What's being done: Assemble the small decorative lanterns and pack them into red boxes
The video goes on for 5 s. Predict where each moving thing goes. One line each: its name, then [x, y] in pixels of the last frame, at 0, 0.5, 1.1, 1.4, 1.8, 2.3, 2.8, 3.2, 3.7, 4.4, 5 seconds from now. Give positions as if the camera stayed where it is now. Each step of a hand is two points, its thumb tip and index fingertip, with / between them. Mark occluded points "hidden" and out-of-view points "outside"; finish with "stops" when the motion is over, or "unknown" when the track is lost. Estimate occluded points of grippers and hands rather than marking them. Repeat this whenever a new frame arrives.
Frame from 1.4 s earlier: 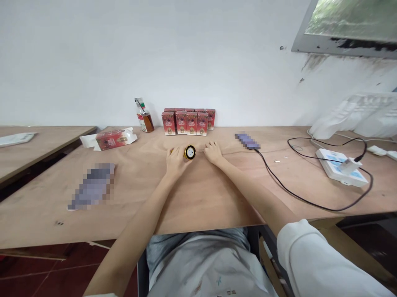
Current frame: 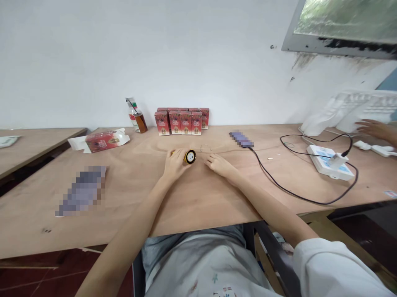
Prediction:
small gold decorative lantern: [185, 157] [187, 158] [191, 160] [192, 160] [192, 160] [191, 160] [173, 149] [173, 152] [176, 153] [181, 155] [189, 156]
left hand: [190, 161]/[190, 151] [193, 163]/[193, 153] [198, 164]/[200, 155] [199, 165]/[202, 156] [200, 165]/[202, 155] [199, 165]/[204, 156] [181, 147]/[169, 142] [163, 150]/[166, 150] [166, 150]/[167, 151] [171, 150]/[171, 153] [180, 152]/[178, 151]
right hand: [208, 165]/[206, 164] [208, 158]/[204, 158] [202, 166]/[198, 167] [201, 168]/[198, 170] [202, 164]/[201, 163] [203, 163]/[200, 167] [211, 150]/[207, 147] [205, 146]/[200, 144] [205, 146]/[202, 147] [203, 167]/[199, 152] [200, 165]/[201, 152]

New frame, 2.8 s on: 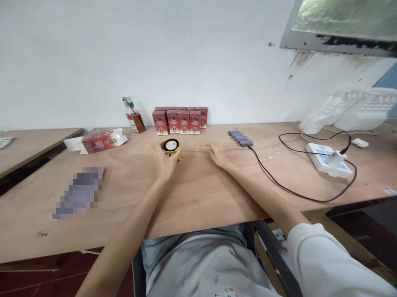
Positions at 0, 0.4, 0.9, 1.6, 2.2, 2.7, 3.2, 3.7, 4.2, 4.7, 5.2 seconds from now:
small gold decorative lantern: [172, 149] [172, 152] [175, 153] [180, 155] [189, 156] stops
left hand: [180, 147]/[168, 142] [162, 150]/[165, 150] [165, 151]/[166, 152] [170, 150]/[170, 153] [179, 152]/[177, 151] [178, 151]/[177, 151] [176, 150]/[176, 153] [175, 150]/[177, 154] [175, 150]/[176, 153] [176, 149]/[176, 152] [177, 148]/[175, 149]
right hand: [210, 150]/[206, 146] [204, 145]/[200, 143] [205, 146]/[201, 147] [203, 167]/[199, 152] stops

